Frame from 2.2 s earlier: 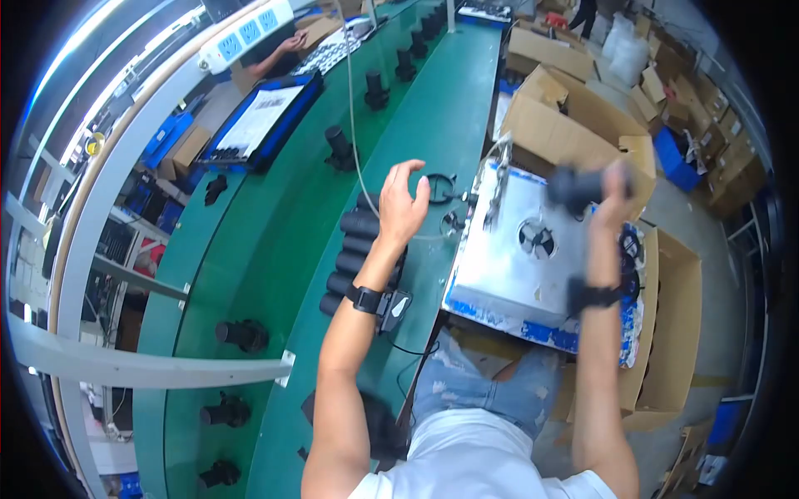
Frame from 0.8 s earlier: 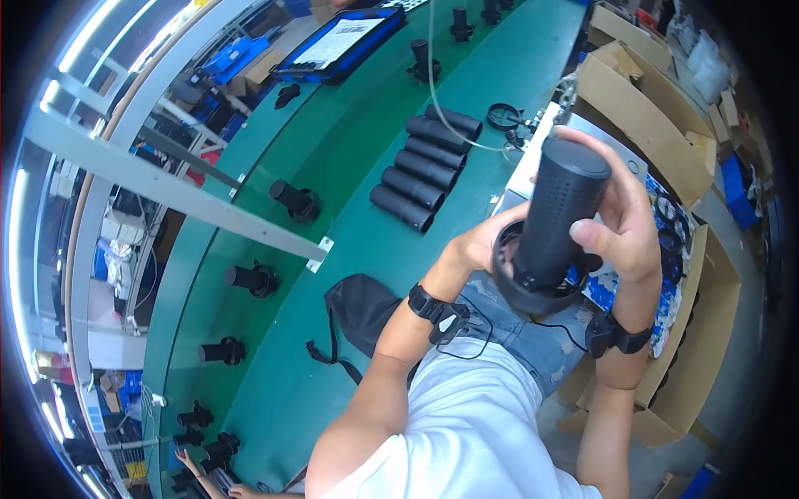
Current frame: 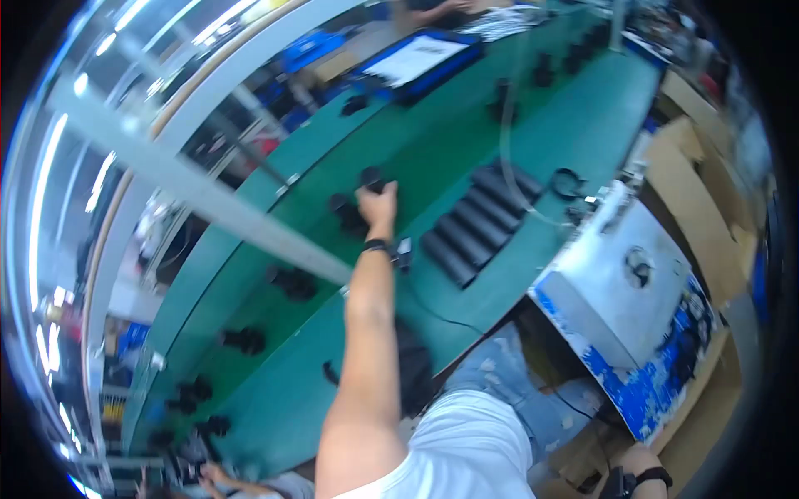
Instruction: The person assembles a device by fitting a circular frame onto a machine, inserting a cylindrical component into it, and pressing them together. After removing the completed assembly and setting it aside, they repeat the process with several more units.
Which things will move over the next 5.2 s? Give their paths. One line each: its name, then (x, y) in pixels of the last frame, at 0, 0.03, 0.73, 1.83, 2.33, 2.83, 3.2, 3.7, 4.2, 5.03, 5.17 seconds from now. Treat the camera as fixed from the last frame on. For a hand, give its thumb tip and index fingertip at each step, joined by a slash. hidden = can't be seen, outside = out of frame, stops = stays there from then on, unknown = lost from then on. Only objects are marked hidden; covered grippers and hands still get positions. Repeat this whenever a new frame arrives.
black cylinder with ring frame attached: (372, 187) (365, 187) (392, 177) (455, 134) stops
black spoked ring frame: hidden hidden (675, 335) (675, 335) (659, 343) (632, 387) (614, 374) (609, 353) (646, 278) (641, 268) (641, 269)
left hand: (403, 181)/(377, 181) (393, 183)/(368, 184) (401, 176)/(376, 176) (517, 351)/(526, 339) (521, 365)/(526, 364) (614, 380)/(610, 384) (611, 342)/(599, 361) (606, 327)/(600, 330) (639, 279)/(647, 252) (633, 273)/(641, 241) (631, 285)/(640, 242)

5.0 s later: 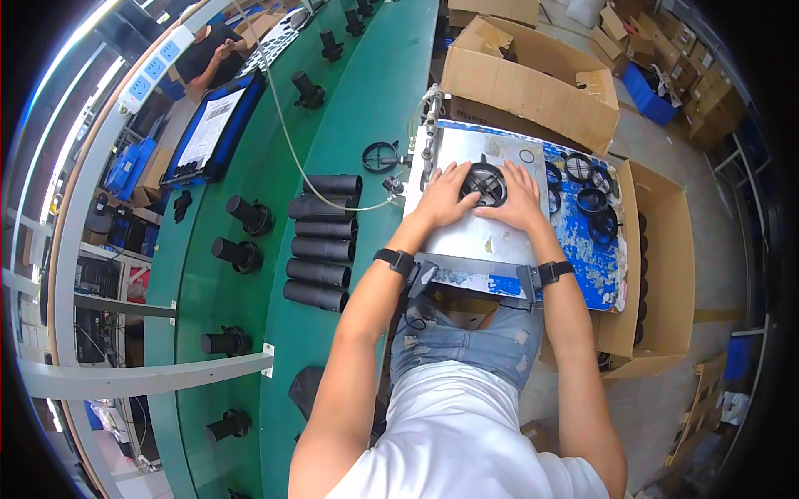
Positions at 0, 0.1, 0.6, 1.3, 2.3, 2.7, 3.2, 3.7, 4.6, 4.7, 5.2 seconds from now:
black cylindrical housing: (315, 296) (315, 296) (315, 296) (315, 296) (315, 296) (315, 296) (315, 296) (319, 289) (382, 296) (428, 291) (484, 279)
left hand: (477, 197)/(468, 164) (482, 207)/(468, 166) (491, 217)/(472, 166) (419, 180)/(423, 163) (490, 213)/(482, 195) (498, 218)/(483, 207) (392, 269)/(389, 259) (320, 278)/(288, 297) (361, 302)/(382, 281) (404, 300)/(420, 276) (451, 292)/(473, 280)
right hand: (480, 214)/(505, 168) (484, 215)/(504, 170) (497, 200)/(501, 196) (478, 208)/(502, 168) (498, 180)/(503, 164) (505, 179)/(505, 167) (524, 174)/(524, 175) (520, 176)/(521, 174) (498, 206)/(497, 193) (466, 239)/(455, 224) (519, 255)/(501, 223)

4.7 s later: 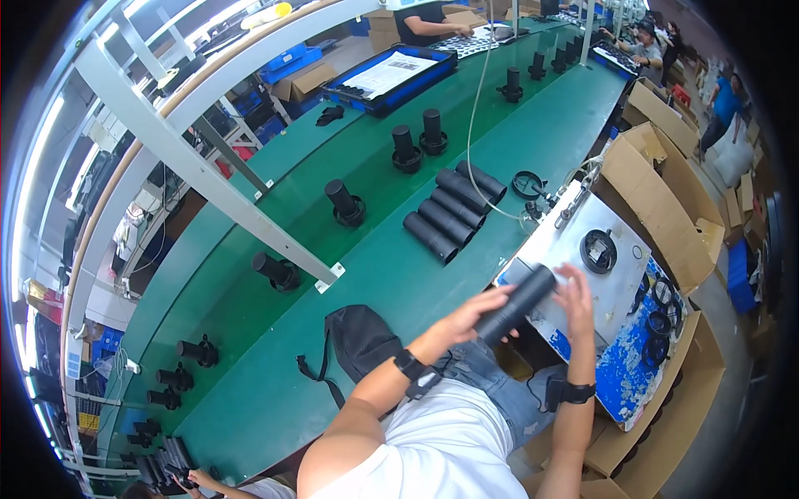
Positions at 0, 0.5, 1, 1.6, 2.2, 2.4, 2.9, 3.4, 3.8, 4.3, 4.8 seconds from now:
black cylindrical housing: (516, 306) (566, 321) (614, 319) (626, 322) (639, 323) (639, 328) (638, 315) (623, 239) (613, 245) stops
left hand: (502, 296)/(519, 289) (545, 310)/(559, 315) (575, 333)/(598, 298) (597, 330)/(608, 292) (610, 341)/(621, 291) (605, 346)/(623, 295) (603, 305)/(608, 289) (566, 281)/(568, 276) (567, 281)/(570, 277) (567, 268)/(569, 265) (568, 269)/(570, 266)
right hand: (573, 280)/(568, 267) (607, 312)/(602, 285) (647, 344)/(658, 304) (659, 346)/(669, 313) (671, 353)/(682, 320) (669, 368)/(684, 331) (666, 342)/(679, 306) (624, 229)/(633, 219) (605, 232)/(619, 230) (605, 239)/(614, 231) (608, 247)/(615, 234)

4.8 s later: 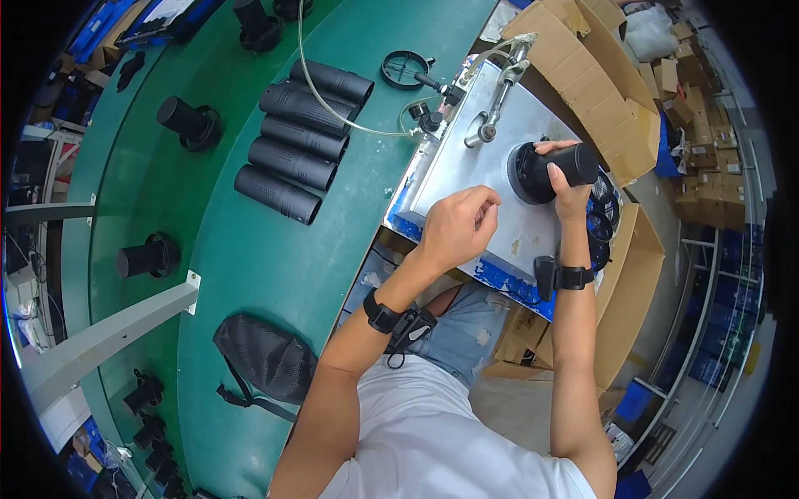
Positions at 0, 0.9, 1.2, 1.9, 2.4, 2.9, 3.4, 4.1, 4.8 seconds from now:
black spoked ring frame: (534, 173) (534, 173) (597, 160) (202, 200) (188, 160) (211, 143) stops
black cylindrical housing: (562, 168) (563, 168) (633, 174) (156, 210) (168, 144) (190, 134) stops
black spoked ring frame: (598, 255) (598, 255) hidden hidden hidden (604, 258) (571, 335) (529, 346) (558, 193)
left hand: (493, 209)/(496, 203) (437, 71)/(417, 83) (425, 80)/(412, 85) (218, 172)/(178, 163) (193, 120)/(173, 126) (362, 291)/(358, 267) (480, 315)/(482, 288) (485, 288)/(478, 291) (526, 171)/(540, 146)
right hand: (549, 166)/(557, 146) (542, 167)/(553, 151) (647, 172)/(637, 153) (537, 288)/(543, 259) (568, 320)/(571, 310) (576, 261)/(595, 250) (524, 334)/(535, 334) (497, 316)/(503, 298) (534, 178)/(549, 159)

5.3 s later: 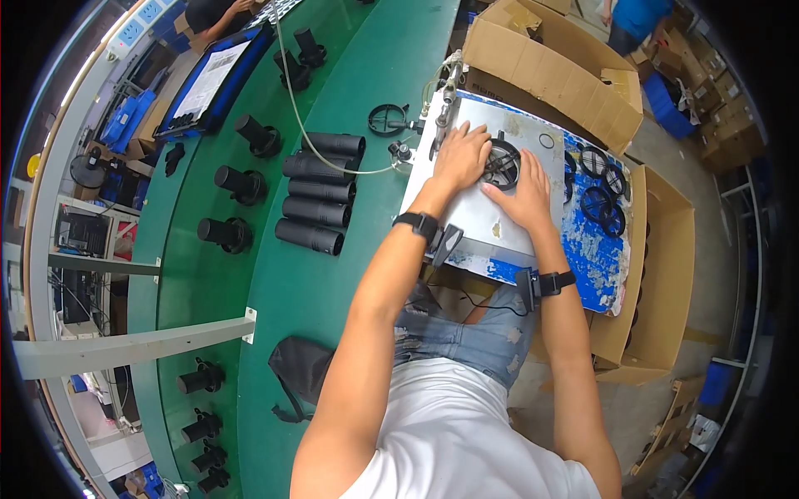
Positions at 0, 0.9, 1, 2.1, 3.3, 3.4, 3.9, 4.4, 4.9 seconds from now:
black cylindrical housing: (310, 237) (310, 237) (310, 237) (310, 237) (429, 272) (459, 245) (541, 145) (507, 147) (508, 143)
left hand: (490, 148)/(491, 136) (487, 166)/(483, 148) (490, 176)/(486, 158) (440, 255)/(442, 236) (411, 252)/(443, 248) (427, 248)/(457, 247) (458, 267)/(478, 272) (466, 274)/(480, 277) (434, 237)/(449, 237)
right hand: (491, 188)/(525, 152) (512, 164)/(522, 157) (511, 166)/(520, 158) (534, 177)/(538, 174) (468, 213)/(435, 194) (500, 199)/(478, 176) (560, 131)/(567, 111) (506, 143)/(522, 131) (508, 145)/(515, 128)

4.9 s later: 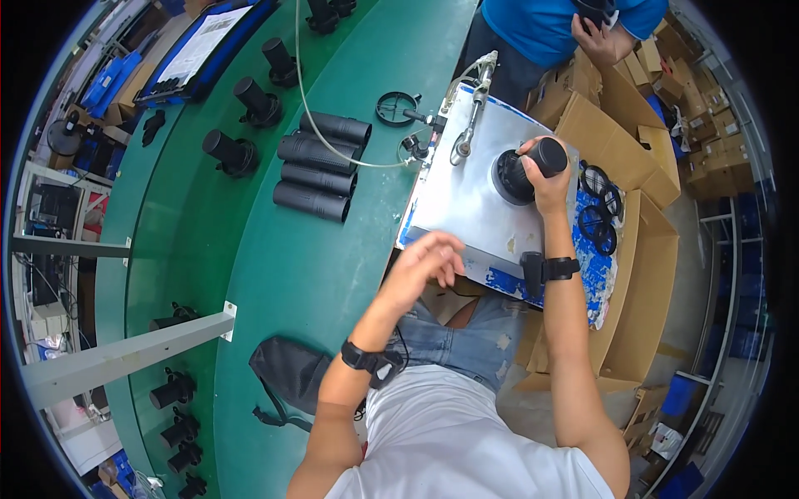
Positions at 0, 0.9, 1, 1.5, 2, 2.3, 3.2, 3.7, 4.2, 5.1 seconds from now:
black spoked ring frame: (516, 177) (551, 157) (595, 136) (361, 230) (214, 206) (221, 197) stops
black cylindrical housing: (539, 163) (591, 152) (646, 153) (343, 216) (198, 196) (205, 188) stops
black spoked ring frame: (592, 223) (592, 223) (592, 223) (592, 223) (592, 223) (590, 225) (541, 309) (528, 281) (528, 206) (519, 178)
left hand: (447, 248)/(460, 249) (418, 117)/(409, 121) (419, 114)/(413, 115) (374, 231)/(333, 191) (207, 193)/(186, 206) (217, 217)/(191, 218) (522, 273)/(522, 258) (522, 283)/(513, 257) (512, 200)/(520, 173) (485, 160)/(486, 153)
right hand: (527, 160)/(536, 144) (575, 152)/(581, 138) (633, 162)/(633, 142) (482, 264)/(498, 208) (584, 247)/(598, 236) (575, 239)/(586, 232) (533, 293)/(542, 273) (524, 270)/(532, 256) (521, 203)/(532, 179) (500, 197)/(536, 158)

